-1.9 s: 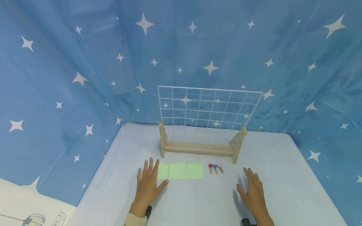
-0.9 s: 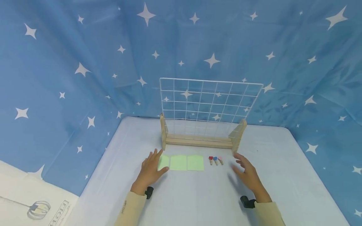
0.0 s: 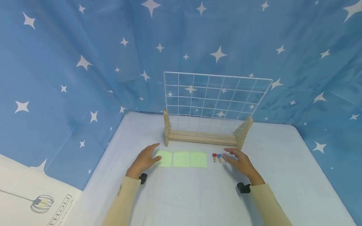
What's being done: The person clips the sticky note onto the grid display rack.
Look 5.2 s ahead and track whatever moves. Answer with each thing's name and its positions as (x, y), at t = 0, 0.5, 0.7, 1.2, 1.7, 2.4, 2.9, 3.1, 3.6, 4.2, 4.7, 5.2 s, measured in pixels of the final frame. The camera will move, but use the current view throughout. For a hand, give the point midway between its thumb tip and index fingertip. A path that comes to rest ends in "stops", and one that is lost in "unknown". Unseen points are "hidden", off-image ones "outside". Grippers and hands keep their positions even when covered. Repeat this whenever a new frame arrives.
green sticky note: (164, 158) (164, 158) (164, 158) (164, 158) (164, 157) (163, 157) (160, 152) (161, 148) (164, 144) (167, 142) (169, 139) (173, 138)
red heart clothespin: (214, 156) (214, 156) (214, 156) (214, 156) (214, 155) (217, 149) (220, 144) (220, 142) (220, 137) (219, 134) (216, 131) (213, 129)
left hand: (162, 151) (162, 151) (163, 152) (162, 154) (161, 155) (159, 153) (157, 146) (157, 143) (160, 138) (163, 135) (166, 132) (169, 131)
right hand: (228, 154) (222, 154) (220, 154) (217, 157) (217, 157) (220, 150) (223, 145) (223, 143) (224, 138) (223, 134) (220, 130) (217, 130)

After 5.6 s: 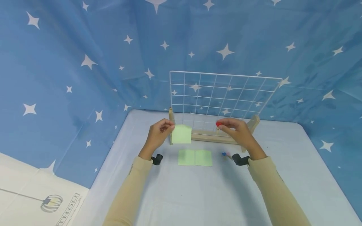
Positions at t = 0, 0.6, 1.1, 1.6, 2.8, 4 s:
green sticky note: (182, 134) (181, 131) (182, 127) (181, 124) (184, 118) (187, 109)
red heart clothespin: (218, 126) (215, 121) (215, 117) (215, 114) (212, 109) (209, 102)
left hand: (177, 126) (177, 121) (176, 119) (175, 116) (179, 109) (183, 100)
right hand: (221, 126) (219, 121) (219, 117) (218, 113) (216, 107) (214, 101)

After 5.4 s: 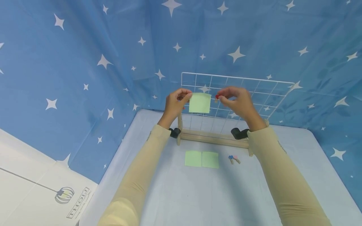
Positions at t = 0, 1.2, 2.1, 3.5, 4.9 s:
green sticky note: (200, 103) (200, 97) (200, 94) stops
red heart clothespin: (217, 98) (211, 88) (202, 84) stops
left hand: (195, 94) (195, 88) (195, 86) (195, 102) (204, 120)
right hand: (221, 96) (216, 88) (207, 82) (223, 103) (245, 123)

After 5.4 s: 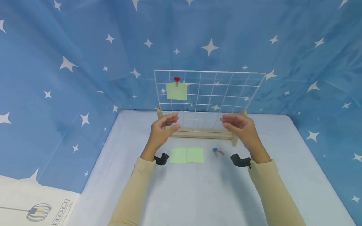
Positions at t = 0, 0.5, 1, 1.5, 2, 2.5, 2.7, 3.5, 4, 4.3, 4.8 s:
left hand: (181, 120) (181, 124) (180, 128) (179, 133) (180, 138) (180, 141) (180, 142) (178, 144) (177, 145) stops
right hand: (226, 121) (226, 125) (226, 130) (224, 134) (223, 137) (222, 140) (222, 141) (221, 144) (220, 146) (219, 147) (219, 149)

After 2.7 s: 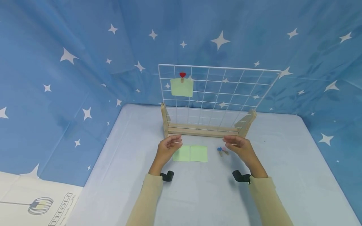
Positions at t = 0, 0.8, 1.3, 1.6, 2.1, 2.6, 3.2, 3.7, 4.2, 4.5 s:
blue heart clothespin: (220, 151) (220, 151) (220, 151) (220, 151) (220, 151) (220, 151) (221, 151) (223, 150) (225, 146) (227, 143)
left hand: (184, 141) (182, 142) (181, 143) (180, 143) (179, 144) (179, 147) (178, 149) (178, 150) (176, 145) (177, 141)
right hand: (228, 141) (227, 144) (225, 146) (224, 147) (224, 149) (224, 150) (225, 151) (226, 151) (229, 145) (231, 142)

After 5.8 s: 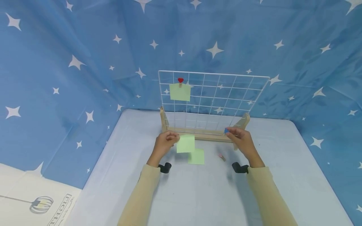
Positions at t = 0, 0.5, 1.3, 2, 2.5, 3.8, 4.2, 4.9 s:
green sticky note: (186, 144) (187, 142) (189, 139) (189, 137) (192, 135) (192, 134) (193, 131) (195, 128)
blue heart clothespin: (226, 132) (227, 128) (227, 124) (227, 123) (227, 122) (226, 122) (227, 120) (226, 117)
left hand: (182, 137) (183, 135) (184, 131) (185, 128) (187, 127) (188, 126) (189, 122) (190, 118)
right hand: (229, 131) (231, 128) (231, 123) (231, 122) (231, 122) (231, 122) (231, 120) (231, 116)

